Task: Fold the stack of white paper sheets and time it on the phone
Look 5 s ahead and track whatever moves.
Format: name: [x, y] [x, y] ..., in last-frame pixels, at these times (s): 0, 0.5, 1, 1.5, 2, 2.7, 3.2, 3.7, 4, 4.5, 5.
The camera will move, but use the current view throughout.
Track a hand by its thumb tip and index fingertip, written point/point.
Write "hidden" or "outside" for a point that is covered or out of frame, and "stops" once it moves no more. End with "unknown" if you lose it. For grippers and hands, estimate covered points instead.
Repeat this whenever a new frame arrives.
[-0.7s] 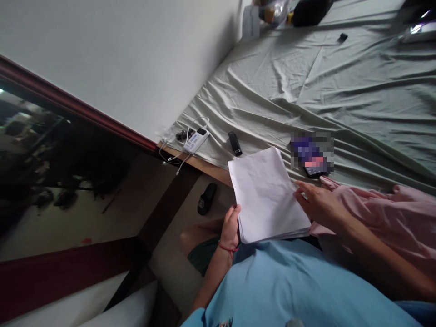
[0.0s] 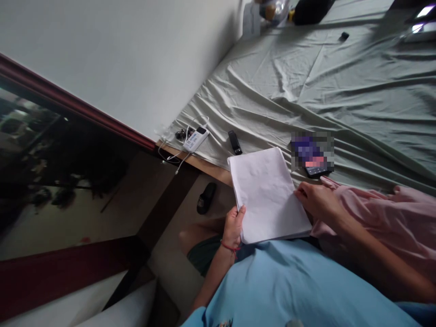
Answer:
stack of white paper sheets: [268, 196] [270, 198] [267, 200] [266, 193] [268, 195] [273, 200] [272, 202] [278, 197] [277, 197] [273, 194] [262, 194]
left hand: [246, 205]/[248, 206] [250, 206]/[251, 207] [246, 193]/[247, 196] [247, 195]/[247, 194] [241, 189]/[243, 184] [251, 188]/[254, 192] [246, 181]/[251, 189] [255, 175]/[258, 185] [256, 177]/[257, 186] [254, 201]/[260, 207] [242, 209]/[249, 207]
right hand: [297, 191]/[301, 195] [295, 183]/[297, 183] [293, 182]/[292, 185] [283, 173]/[285, 172] [279, 182]/[277, 181] [261, 156]/[259, 154] [248, 155]/[252, 161] [250, 155]/[252, 161] [248, 153]/[251, 160] [246, 149]/[247, 153] [293, 163]/[288, 165]

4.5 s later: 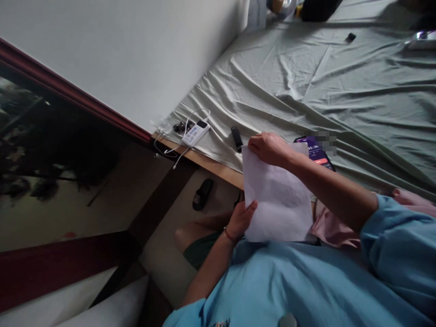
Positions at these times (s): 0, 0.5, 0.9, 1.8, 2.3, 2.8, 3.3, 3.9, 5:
stack of white paper sheets: [277, 193] [265, 192] [273, 192] [275, 185] [274, 185] [267, 184] [270, 188] [274, 193] [270, 188]
left hand: [258, 200]/[262, 205] [245, 207]/[251, 206] [253, 203]/[256, 204] [253, 193]/[250, 190] [256, 195]/[254, 191] [254, 190]/[246, 184] [246, 183]/[244, 180] [242, 181]/[242, 187] [234, 170]/[236, 174]
right hand: [251, 146]/[251, 150] [300, 162]/[294, 164] [293, 176]/[289, 177] [300, 177]/[292, 182] [298, 182]/[290, 178] [294, 183]/[282, 181] [289, 181]/[280, 183] [289, 178]/[301, 188] [285, 158]/[287, 165]

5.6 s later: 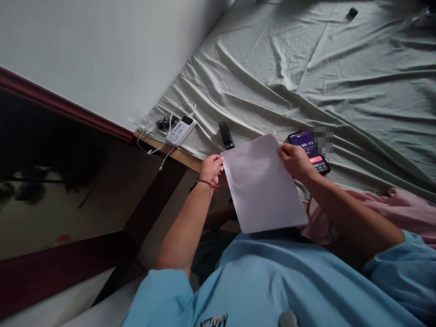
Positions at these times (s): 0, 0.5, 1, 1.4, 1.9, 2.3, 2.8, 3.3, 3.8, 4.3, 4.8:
stack of white paper sheets: [263, 185] [266, 176] [271, 170] [273, 170] [270, 177] [258, 185] [256, 174] stops
left hand: [225, 159]/[223, 160] [227, 156]/[223, 156] [216, 147]/[222, 136] [222, 150]/[231, 138] [214, 161]/[224, 160] [233, 189]/[237, 185] [233, 180]/[238, 181] [227, 180]/[232, 182] stops
right hand: [278, 151]/[281, 158] [279, 146]/[276, 149] [281, 137]/[278, 141] [280, 137]/[277, 141] [289, 146]/[288, 151] [277, 153]/[277, 157] [282, 157]/[280, 163] [281, 161]/[277, 164] stops

